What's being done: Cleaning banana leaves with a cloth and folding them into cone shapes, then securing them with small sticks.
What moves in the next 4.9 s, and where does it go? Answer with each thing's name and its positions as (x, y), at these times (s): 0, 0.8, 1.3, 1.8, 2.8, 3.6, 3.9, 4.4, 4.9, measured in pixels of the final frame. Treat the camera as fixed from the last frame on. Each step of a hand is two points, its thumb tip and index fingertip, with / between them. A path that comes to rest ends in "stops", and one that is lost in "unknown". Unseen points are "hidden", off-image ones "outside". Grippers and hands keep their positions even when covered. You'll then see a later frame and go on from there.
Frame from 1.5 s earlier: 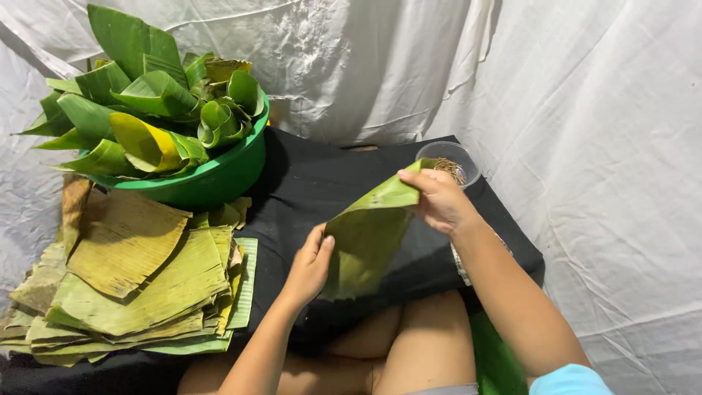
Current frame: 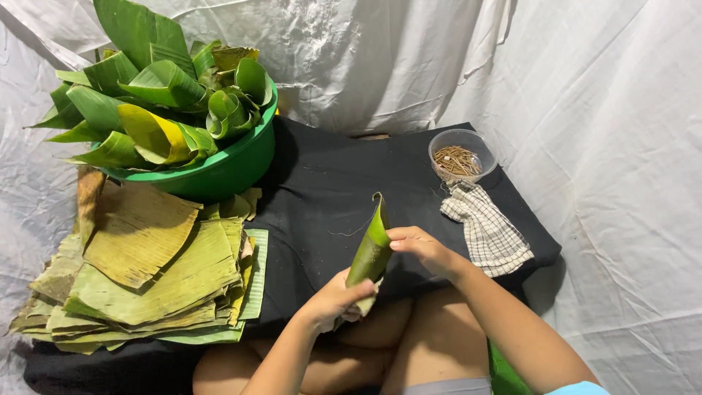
green banana leaf piece with a brown edge: (371, 255) (369, 259) (394, 230) (429, 187) (417, 152) (415, 151) (415, 154) (419, 150) (428, 149)
left hand: (372, 286)/(370, 287) (374, 287)/(372, 277) (386, 272)/(366, 237) (408, 218)/(422, 218) (421, 177)/(430, 176) (424, 175)/(414, 168) (423, 179)/(413, 173) (422, 187)/(416, 176) (426, 177)/(402, 161)
right hand: (397, 248)/(375, 247) (376, 291)/(361, 256) (393, 246)/(389, 225) (436, 196)/(428, 180) (461, 163)/(456, 161) (445, 163)/(446, 158) (442, 166)/(443, 161) stops

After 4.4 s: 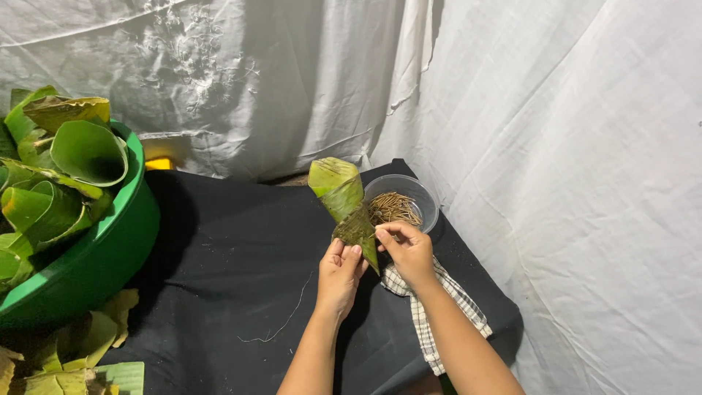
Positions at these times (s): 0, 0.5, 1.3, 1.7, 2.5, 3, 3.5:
green banana leaf piece with a brown edge: (349, 208) (357, 211) (358, 208) (332, 204) (337, 238) (336, 231) (327, 230)
left hand: (357, 250)/(351, 234) (359, 246)/(328, 228) (364, 248)/(357, 229) (363, 244)/(302, 220) (316, 231)/(329, 239) (330, 236)/(322, 232) (331, 240)/(308, 226)
right hand: (379, 232)/(378, 228) (379, 229)/(377, 229) (371, 237)/(372, 230) (369, 240)/(372, 221) (371, 247)/(374, 229) stops

